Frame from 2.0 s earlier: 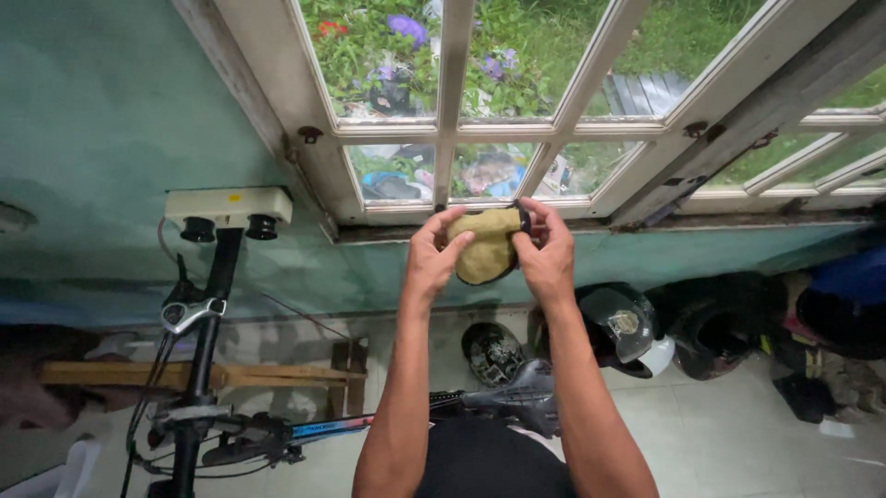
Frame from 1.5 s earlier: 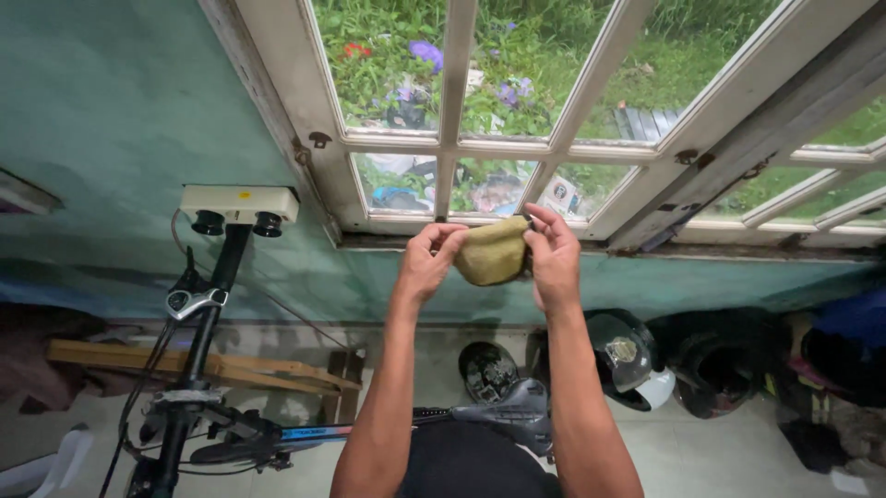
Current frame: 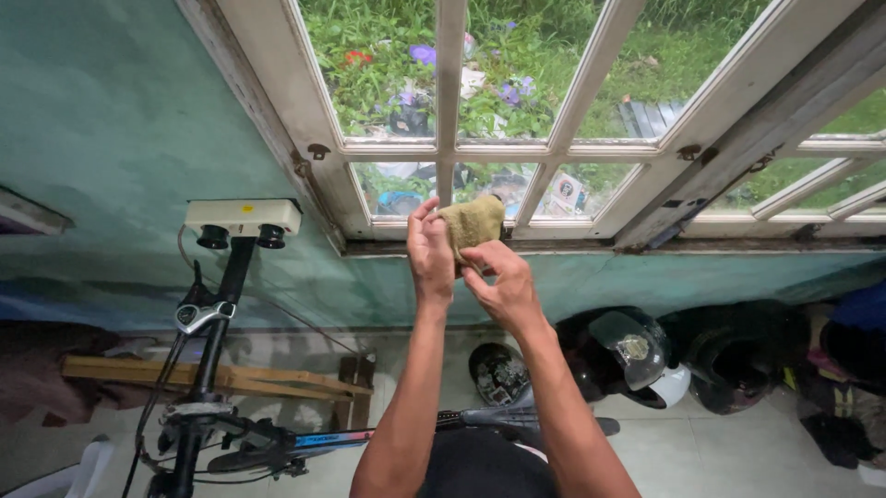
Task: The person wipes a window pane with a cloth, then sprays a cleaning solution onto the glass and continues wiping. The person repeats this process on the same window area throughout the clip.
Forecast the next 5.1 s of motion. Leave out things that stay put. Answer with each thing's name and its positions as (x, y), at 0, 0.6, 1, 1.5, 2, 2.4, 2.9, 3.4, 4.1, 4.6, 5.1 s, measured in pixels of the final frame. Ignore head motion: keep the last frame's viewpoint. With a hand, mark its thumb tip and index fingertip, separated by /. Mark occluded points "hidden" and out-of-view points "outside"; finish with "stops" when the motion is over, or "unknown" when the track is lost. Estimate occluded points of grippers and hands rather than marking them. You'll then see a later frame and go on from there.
yellow cloth with black trim: (473, 224) (490, 228) (507, 191) (498, 182) (480, 183) (470, 216) (514, 180) (519, 193) (508, 196) (505, 230) (451, 237)
left hand: (438, 221)/(435, 202) (464, 222)/(465, 202) (485, 186)/(480, 174) (489, 186)/(491, 176) (470, 215)/(470, 180) (467, 255)/(463, 223) (502, 226)/(505, 179) (500, 209)/(513, 186) (503, 217)/(511, 195) (494, 234)/(498, 223) (411, 263)/(420, 248)
right hand: (463, 269)/(459, 255) (510, 233)/(517, 227) (526, 196)/(547, 193) (492, 194)/(507, 175) (475, 196)/(474, 185) (470, 227)/(463, 218) (519, 187)/(521, 177) (524, 208)/(528, 201) (517, 207)/(522, 203) (501, 240)/(517, 230) (459, 234)/(458, 226)

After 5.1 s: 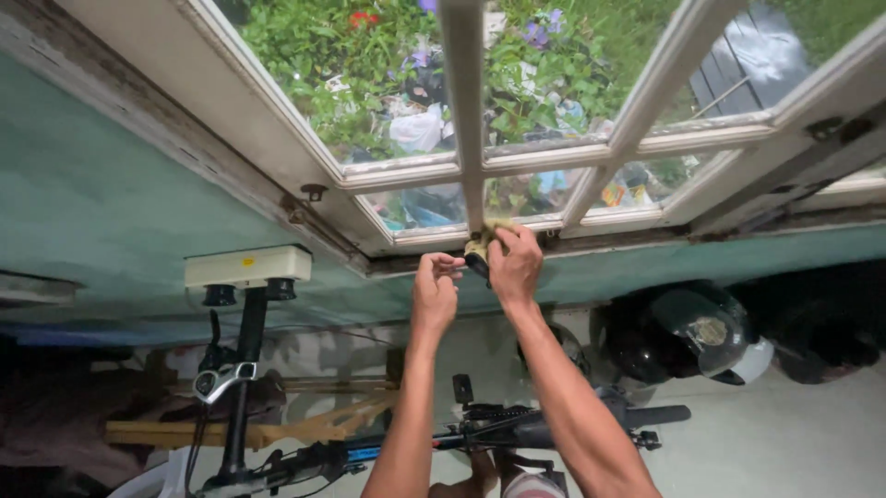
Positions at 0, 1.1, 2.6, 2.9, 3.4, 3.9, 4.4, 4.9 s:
yellow cloth with black trim: (487, 245) (505, 199) (498, 209) (501, 197) (501, 199) (580, 190) (558, 223) (497, 229)
left hand: (443, 281)/(452, 263) (488, 246)/(486, 205) (499, 257)/(489, 216) (497, 250)/(489, 200) (498, 255)/(477, 207) (575, 222)/(578, 173) (563, 250)/(557, 240) (489, 268)/(487, 237)
right hand: (496, 240)/(494, 231) (513, 196)/(509, 192) (499, 213)/(495, 210) (501, 199)/(498, 194) (506, 195)/(500, 189) (579, 209)/(592, 187) (557, 242)/(562, 225) (492, 236)/(493, 228)

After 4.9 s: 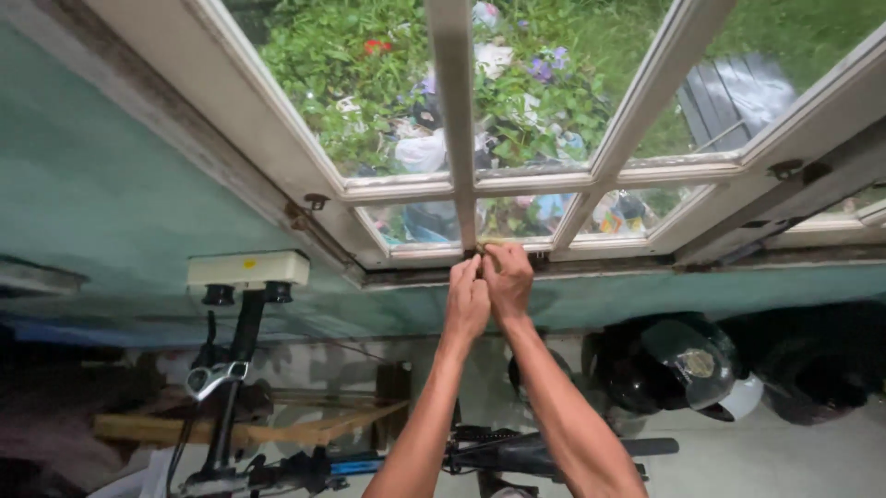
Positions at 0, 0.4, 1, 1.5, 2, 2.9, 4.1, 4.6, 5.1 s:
yellow cloth with black trim: (489, 249) (495, 213) (499, 220) (539, 222) (520, 272) (464, 307) (463, 333) (484, 326) (533, 258)
left hand: (479, 286)/(479, 256) (470, 268)/(477, 229) (484, 279)/(486, 229) (538, 272)/(539, 226) (488, 277)/(489, 272) (451, 309)/(436, 265) (435, 328)/(397, 291) (477, 340)/(448, 286) (522, 267)/(515, 252)
right hand: (483, 256)/(485, 248) (492, 217)/(494, 210) (493, 220)/(489, 215) (543, 229)/(541, 221) (541, 270)/(534, 259) (498, 272)/(482, 257) (498, 294)/(494, 292) (514, 300)/(513, 267) (560, 252)/(563, 238)

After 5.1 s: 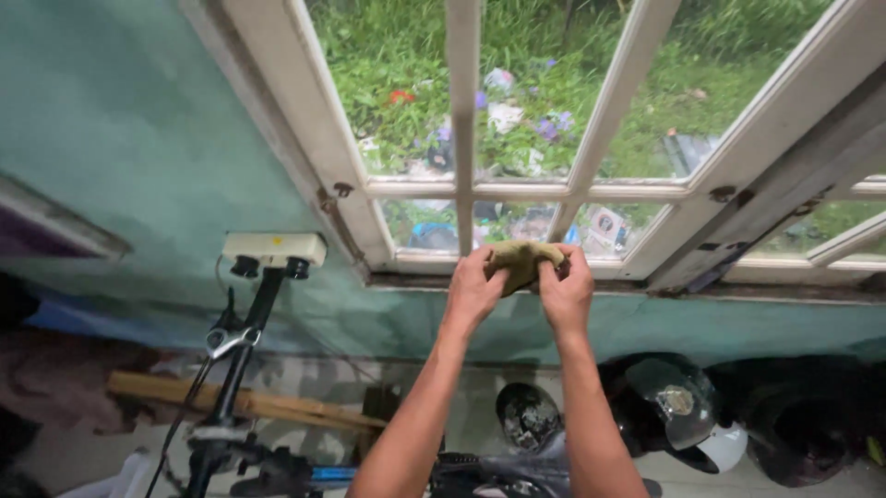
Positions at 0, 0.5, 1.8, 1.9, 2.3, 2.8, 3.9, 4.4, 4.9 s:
yellow cloth with black trim: (522, 263) (533, 225) (527, 224) (529, 225) (521, 252) (496, 232) (492, 268) (532, 271) (539, 224)
left hand: (512, 269)/(506, 256) (504, 226)/(496, 219) (458, 270)/(461, 270) (461, 273)/(465, 273) (460, 272)/(463, 269) (451, 263)/(458, 260) (444, 301)/(448, 297) (470, 304)/(475, 299) (484, 266)/(490, 259)
right hand: (545, 259)/(548, 247) (513, 231)/(547, 215) (532, 227)/(534, 216) (535, 230)/(551, 213) (524, 260)/(537, 247) (484, 231)/(484, 228) (486, 269)/(484, 266) (536, 272)/(536, 266) (547, 232)/(548, 213)

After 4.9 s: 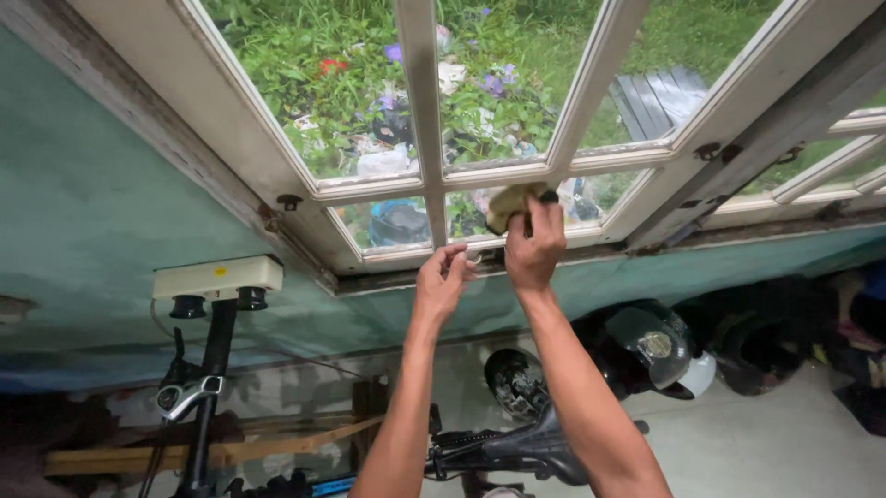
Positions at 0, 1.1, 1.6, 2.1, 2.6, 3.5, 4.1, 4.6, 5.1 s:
yellow cloth with black trim: (516, 205) (465, 236) (511, 211) (497, 267) (455, 287) (433, 295) (437, 336) (446, 331) (452, 302)
left hand: (462, 257)/(467, 247) (421, 279)/(426, 270) (445, 265)/(451, 256) (460, 264)/(463, 275) (423, 278)/(436, 275) (407, 291)/(397, 265) (407, 310)/(394, 297) (447, 340)/(417, 304) (436, 289)/(426, 282)
right hand: (526, 212)/(525, 192) (467, 242)/(464, 230) (522, 213)/(528, 199) (503, 274)/(509, 263) (458, 303)/(456, 286) (475, 274)/(467, 262) (454, 292)/(447, 302) (472, 293)/(459, 305) (465, 304)/(487, 276)

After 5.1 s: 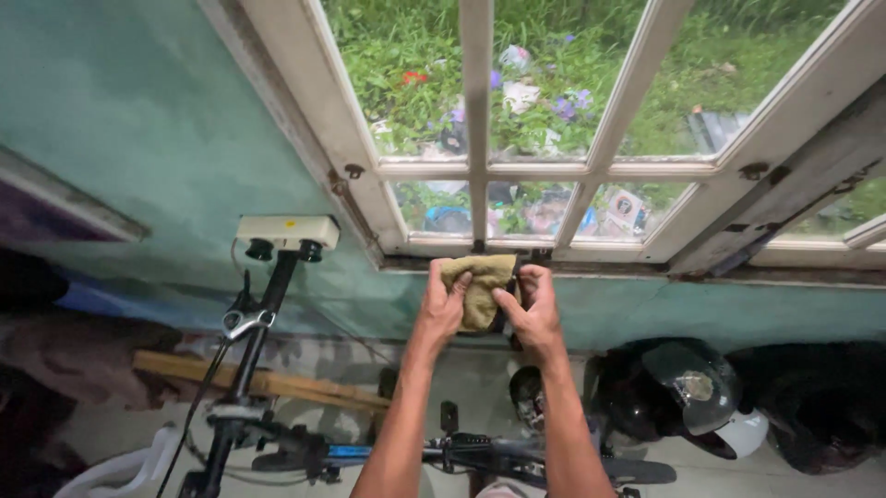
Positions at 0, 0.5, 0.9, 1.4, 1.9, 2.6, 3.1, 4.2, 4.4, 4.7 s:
yellow cloth with black trim: (480, 288) (547, 209) (502, 212) (546, 233) (542, 212) (500, 251) (513, 207) (508, 247) (509, 222) (510, 212)
left hand: (467, 272)/(459, 266) (533, 203)/(528, 193) (489, 199)/(480, 206) (536, 224)/(528, 228) (523, 192)/(521, 206) (493, 234)/(484, 243) (505, 185)/(499, 194) (497, 232)/(495, 238) (496, 209)/(493, 215) (500, 196)/(495, 200)
right hand: (492, 291)/(517, 270) (567, 203)/(566, 201) (512, 202)/(512, 204) (558, 228)/(556, 228) (562, 204)/(564, 204) (507, 242)/(511, 245) (523, 196)/(525, 207) (517, 240)/(520, 247) (519, 214)/(521, 223) (528, 203)/(529, 210)

